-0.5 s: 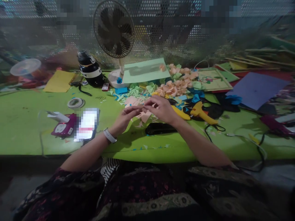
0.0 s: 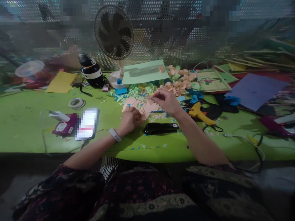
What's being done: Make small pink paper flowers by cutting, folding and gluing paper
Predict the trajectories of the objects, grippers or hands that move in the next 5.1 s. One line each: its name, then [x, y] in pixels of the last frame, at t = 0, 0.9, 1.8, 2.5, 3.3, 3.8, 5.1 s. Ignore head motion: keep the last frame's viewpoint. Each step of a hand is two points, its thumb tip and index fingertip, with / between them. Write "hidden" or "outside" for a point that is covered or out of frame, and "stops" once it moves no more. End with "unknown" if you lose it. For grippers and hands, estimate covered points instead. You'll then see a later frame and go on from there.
small pink paper piece: [149, 98] [142, 105] [148, 100] [141, 109] [140, 110] stops
left hand: [144, 120]/[140, 118] [139, 112]/[138, 111] [141, 112]/[140, 112] [142, 113]/[140, 114] [141, 112]/[141, 114] [138, 107]/[139, 111] [138, 107]/[139, 112]
right hand: [151, 98]/[152, 99] [143, 105]/[146, 105] [149, 100]/[149, 101] [145, 108]/[145, 110] [144, 109]/[143, 111] [141, 108]/[148, 110] [140, 109]/[147, 112]

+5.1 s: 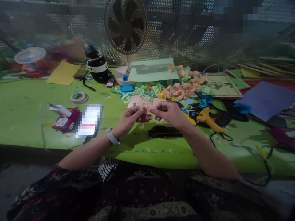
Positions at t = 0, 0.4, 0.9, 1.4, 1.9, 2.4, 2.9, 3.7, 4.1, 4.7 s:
small pink paper piece: [147, 109] [147, 109] [148, 109] [146, 107] [146, 108] [147, 108] [149, 113] stops
left hand: [146, 108]/[146, 113] [146, 108]/[146, 112] [146, 107]/[145, 112] [147, 109]/[146, 112] [147, 109]/[146, 113] [146, 109]/[146, 112] [148, 115]/[145, 117] stops
right hand: [149, 110]/[155, 113] [149, 110]/[155, 113] [149, 109]/[154, 112] [149, 108]/[154, 111] [147, 110]/[153, 112] [148, 110]/[153, 113] [150, 116]/[155, 117] stops

